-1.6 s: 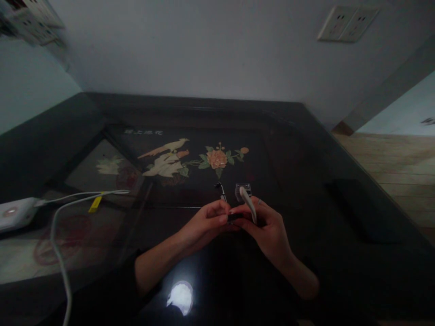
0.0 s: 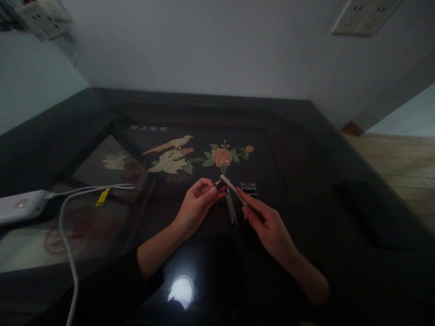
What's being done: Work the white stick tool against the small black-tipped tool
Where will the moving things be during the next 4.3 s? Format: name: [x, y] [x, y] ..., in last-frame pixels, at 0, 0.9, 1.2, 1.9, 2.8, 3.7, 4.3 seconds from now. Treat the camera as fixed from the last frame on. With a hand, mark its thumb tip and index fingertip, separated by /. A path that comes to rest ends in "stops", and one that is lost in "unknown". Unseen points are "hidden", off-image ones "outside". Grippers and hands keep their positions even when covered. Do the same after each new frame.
white stick-shaped brush: [237, 192] [233, 194] [236, 192] [236, 193] [237, 193] [233, 195] [229, 200]
right hand: [244, 208]/[235, 189] [241, 211]/[232, 192] [242, 210]/[235, 191] [243, 210]/[235, 191] [243, 211]/[236, 191] [241, 212]/[234, 193] [237, 220]/[228, 200]

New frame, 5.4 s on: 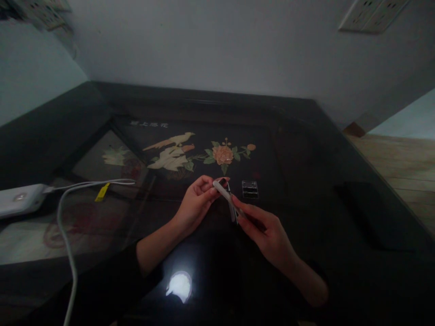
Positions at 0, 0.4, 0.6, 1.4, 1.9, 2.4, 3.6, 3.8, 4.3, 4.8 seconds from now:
white stick-shaped brush: [230, 200] [236, 192] [238, 191] [234, 195] [234, 194] [235, 194] [238, 191] [234, 194] stops
right hand: [238, 218]/[229, 199] [243, 210]/[236, 192] [244, 208]/[237, 189] [242, 212]/[234, 193] [240, 213]/[232, 194] [242, 211]/[235, 192] [243, 209]/[236, 190] [241, 213]/[233, 194] stops

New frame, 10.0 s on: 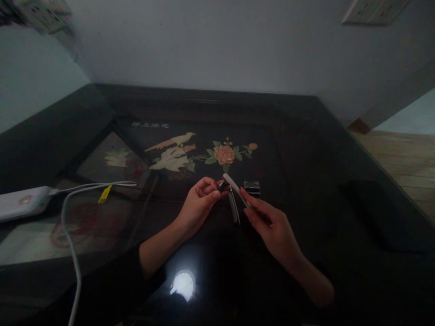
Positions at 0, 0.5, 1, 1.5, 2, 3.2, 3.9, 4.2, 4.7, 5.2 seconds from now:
white stick-shaped brush: [239, 192] [232, 201] [237, 194] [234, 196] [235, 197] [233, 199] [232, 202] [235, 197] stops
right hand: [246, 211]/[238, 192] [240, 221]/[231, 201] [245, 212]/[236, 193] [242, 215]/[233, 196] [241, 217]/[233, 197] [242, 217]/[232, 198] [240, 221]/[231, 201] [243, 214]/[235, 196] stops

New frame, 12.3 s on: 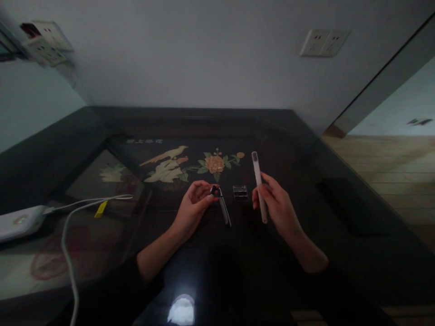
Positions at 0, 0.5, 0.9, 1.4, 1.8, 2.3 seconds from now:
white stick-shaped brush: [259, 186] [263, 196] stops
small black razor head: [213, 191] [217, 194] [219, 198] [221, 203] [222, 204] [229, 212]
left hand: [215, 196]/[207, 187] [220, 202]/[213, 191] [223, 206]/[216, 191] [226, 212]/[222, 196] [227, 213]/[223, 199] [233, 220]/[231, 209]
right hand: [258, 184]/[254, 173] [261, 191]/[258, 179] [260, 196]/[257, 183] [259, 195]/[257, 185] [257, 192]/[253, 189] [228, 211]/[225, 215]

